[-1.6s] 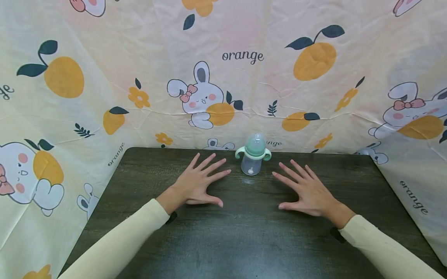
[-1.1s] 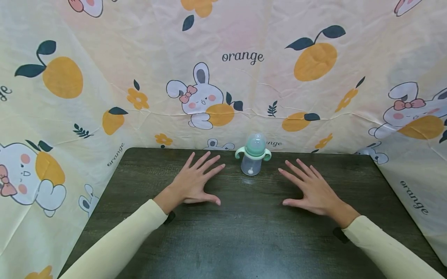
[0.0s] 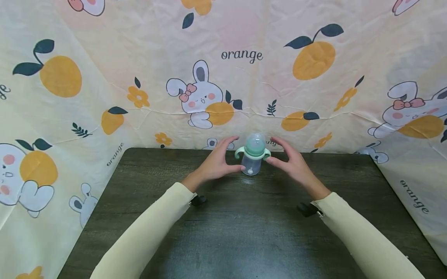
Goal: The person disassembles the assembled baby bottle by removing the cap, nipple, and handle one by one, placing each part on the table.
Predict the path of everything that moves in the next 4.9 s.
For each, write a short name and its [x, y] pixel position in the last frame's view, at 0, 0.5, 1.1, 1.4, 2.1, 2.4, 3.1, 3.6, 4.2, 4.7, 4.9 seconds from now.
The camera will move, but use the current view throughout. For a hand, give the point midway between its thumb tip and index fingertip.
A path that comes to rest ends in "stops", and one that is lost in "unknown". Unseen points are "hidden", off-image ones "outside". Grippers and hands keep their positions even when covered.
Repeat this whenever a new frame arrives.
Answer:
left hand: [241, 152] [254, 147] stops
right hand: [269, 147] [256, 141] [254, 144] stops

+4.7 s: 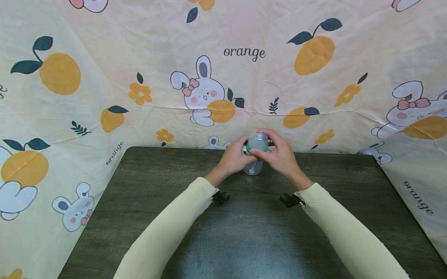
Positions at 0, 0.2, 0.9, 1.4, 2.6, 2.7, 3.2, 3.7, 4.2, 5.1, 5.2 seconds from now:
clear plastic bottle cap: [258, 141] [258, 141] [257, 140] [258, 140] [260, 139] [261, 138] [267, 136] [275, 134] [283, 136] [295, 146] [296, 147]
right hand: [254, 142] [253, 142] [253, 141] [258, 141] [259, 140] [260, 139] [267, 136] [274, 133] [283, 135] [296, 146] [297, 147]

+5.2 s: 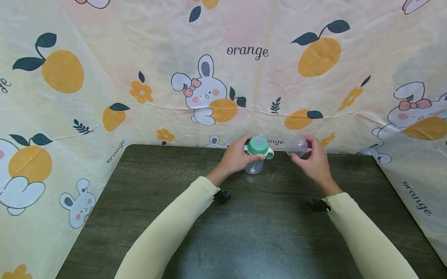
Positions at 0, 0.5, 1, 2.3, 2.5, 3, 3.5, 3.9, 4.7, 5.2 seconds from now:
clear plastic bottle cap: [297, 146] [296, 155] [294, 161] [291, 164] [291, 164] [292, 163] [296, 159] stops
right hand: [298, 146] [297, 155] [295, 161] [293, 166] [293, 166] [291, 162] [287, 156] [280, 153] [265, 146] [259, 143]

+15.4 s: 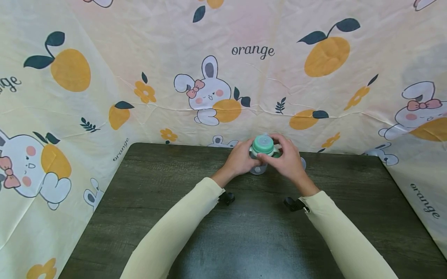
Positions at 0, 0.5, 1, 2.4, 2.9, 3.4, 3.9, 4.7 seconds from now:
bottle nipple with green collar: [263, 143] [263, 142] [265, 139] [267, 135] [268, 132] [270, 129] [273, 125] [279, 118]
right hand: [263, 146] [262, 145] [264, 142] [266, 137] [267, 134] [269, 131] [272, 127] [279, 119]

